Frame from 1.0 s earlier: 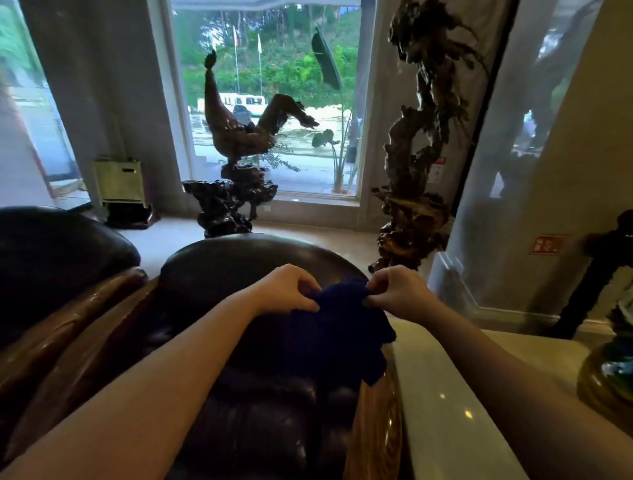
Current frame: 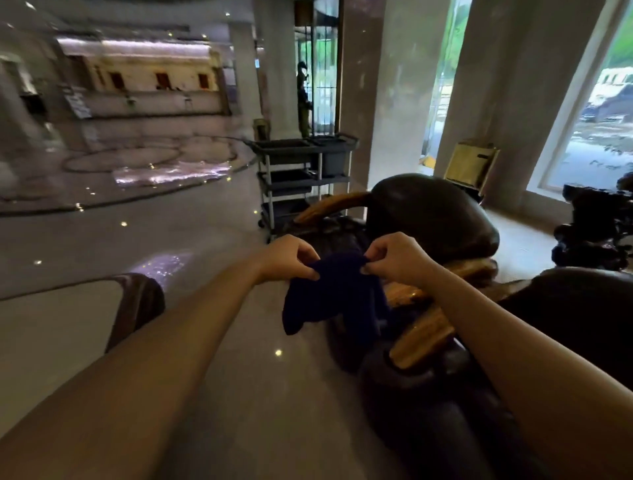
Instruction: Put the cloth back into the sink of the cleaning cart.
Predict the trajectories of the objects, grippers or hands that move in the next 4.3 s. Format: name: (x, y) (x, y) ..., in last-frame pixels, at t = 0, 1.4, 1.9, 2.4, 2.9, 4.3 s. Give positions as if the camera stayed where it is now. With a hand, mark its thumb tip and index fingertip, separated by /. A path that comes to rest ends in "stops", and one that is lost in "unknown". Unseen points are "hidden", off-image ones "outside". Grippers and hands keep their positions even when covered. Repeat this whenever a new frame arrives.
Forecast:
dark blue cloth: (338, 290) (237, 169) (231, 150) (226, 137) (242, 127) (280, 143)
left hand: (318, 276)/(324, 269) (228, 162)/(231, 161) (223, 145)/(225, 143) (221, 133)/(223, 132) (238, 122)/(240, 121) (279, 140)/(282, 140)
right hand: (361, 273)/(367, 267) (247, 161)/(246, 158) (237, 143)/(237, 142) (232, 134)/(232, 131) (248, 123)/(248, 121) (284, 142)/(285, 141)

